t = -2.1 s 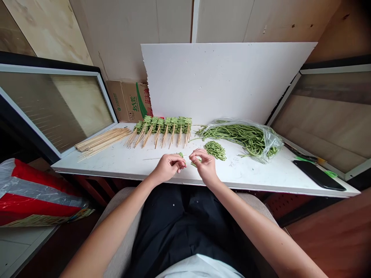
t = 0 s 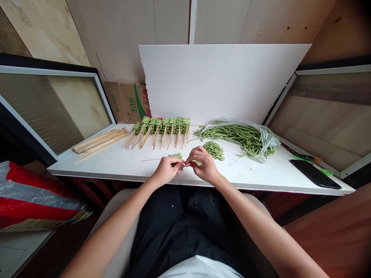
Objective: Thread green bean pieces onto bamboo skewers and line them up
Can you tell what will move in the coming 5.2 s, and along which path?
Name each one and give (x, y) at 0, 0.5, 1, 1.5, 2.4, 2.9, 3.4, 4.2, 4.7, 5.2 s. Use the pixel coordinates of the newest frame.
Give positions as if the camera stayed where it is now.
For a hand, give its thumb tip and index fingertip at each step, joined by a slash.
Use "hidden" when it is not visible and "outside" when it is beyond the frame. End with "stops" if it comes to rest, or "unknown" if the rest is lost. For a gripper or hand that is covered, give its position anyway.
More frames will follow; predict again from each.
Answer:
green bean piece: hidden hidden (203, 160) (183, 160) (183, 163) hidden hidden hidden hidden hidden
left hand: (186, 163)/(185, 169) (182, 157)/(184, 160) (181, 159)/(184, 156) (187, 164)/(186, 156) (184, 164)/(184, 171) (186, 159)/(186, 162) (181, 160)/(185, 158) (184, 163)/(185, 166) stops
right hand: (185, 161)/(184, 164) (196, 151)/(198, 153) (201, 150)/(203, 162) (185, 163)/(183, 161) (187, 161)/(183, 165) (200, 153)/(201, 155) unknown

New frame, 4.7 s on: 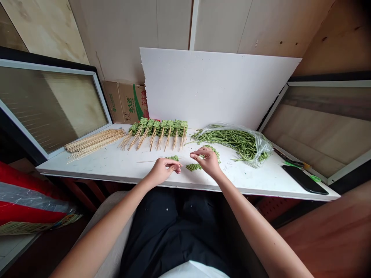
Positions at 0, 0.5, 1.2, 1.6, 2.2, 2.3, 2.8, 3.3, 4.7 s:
green bean piece: hidden hidden (188, 163) (182, 162) (179, 162) (180, 162) (181, 164) (180, 160) hidden
left hand: (181, 165)/(182, 168) (181, 166)/(180, 168) (181, 167)/(179, 161) (181, 166)/(178, 160) (181, 163)/(180, 160) (181, 164)/(180, 161) (184, 165)/(183, 165) (180, 160)/(179, 160) (186, 166)/(185, 176)

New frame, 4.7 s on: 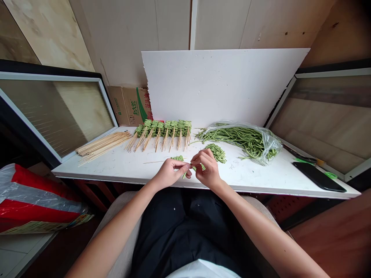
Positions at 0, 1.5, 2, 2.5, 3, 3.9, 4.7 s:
bamboo skewer threaded with green bean pieces: (172, 160) (171, 161) (172, 160) (178, 149) (183, 150) (184, 151) (185, 152)
green bean piece: (192, 165) (186, 163) (195, 151) (203, 146) stops
left hand: (192, 166)/(191, 176) (185, 161)/(182, 161) (158, 161)/(160, 163) (161, 154)/(163, 155) (162, 154)/(166, 155) (164, 155)/(167, 157) (164, 157)/(168, 159)
right hand: (197, 164)/(195, 168) (186, 164)/(186, 163) (197, 152)/(196, 155) (206, 146)/(203, 148) (208, 145)/(205, 147) stops

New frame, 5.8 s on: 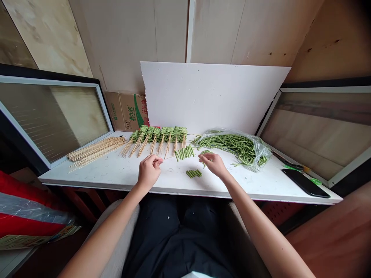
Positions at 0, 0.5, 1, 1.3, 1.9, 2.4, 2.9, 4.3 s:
green bean piece: (199, 173) (198, 172) (203, 155) (202, 155) (201, 154) (200, 154) (199, 155) hidden
right hand: (199, 157)/(199, 159) (195, 174)/(199, 172) (203, 151)/(202, 150) (203, 152)/(203, 152) (203, 151)/(200, 152) (202, 152)/(200, 153) (199, 154)/(199, 154) (197, 175)/(198, 173)

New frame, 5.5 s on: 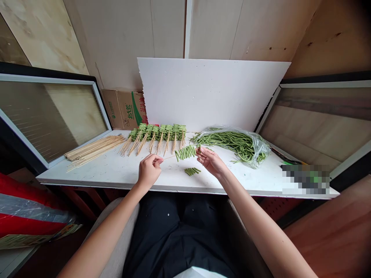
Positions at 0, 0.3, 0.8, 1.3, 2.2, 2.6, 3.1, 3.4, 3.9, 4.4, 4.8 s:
bamboo skewer threaded with green bean pieces: (179, 155) (178, 155) (179, 155) (179, 156) (178, 154) (181, 155) (186, 152) (166, 132) (142, 133) (124, 128) (130, 135)
left hand: (157, 162)/(162, 162) (157, 161)/(161, 163) (158, 162)/(162, 163) (156, 163)/(162, 163) (158, 160)/(162, 161) (162, 160)/(164, 161) (160, 164)/(160, 166) (157, 158)/(155, 160) (136, 150)/(134, 150) (120, 139)/(119, 142) (126, 143)/(124, 144)

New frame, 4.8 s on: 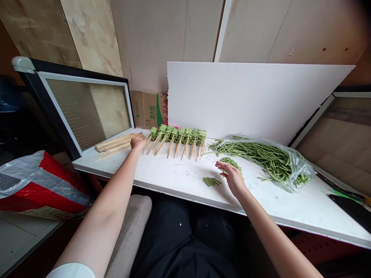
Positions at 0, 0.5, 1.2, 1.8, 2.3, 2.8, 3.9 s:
bare bamboo skewer: hidden hidden hidden hidden (120, 145) (120, 145) (172, 135)
green bean piece: hidden hidden (218, 181) (218, 181) (218, 181) (217, 179) (237, 154)
left hand: (146, 142)/(144, 143) (146, 142)/(143, 142) (145, 144)/(143, 145) (123, 153)/(121, 152) (116, 156)/(116, 155) (116, 155)/(116, 155) (165, 141)/(167, 140)
right hand: (223, 163)/(217, 162) (221, 161)/(215, 161) (226, 161)/(220, 163) (217, 176)/(216, 174) (215, 177)/(215, 178) (215, 175)/(216, 177) (240, 152)/(233, 153)

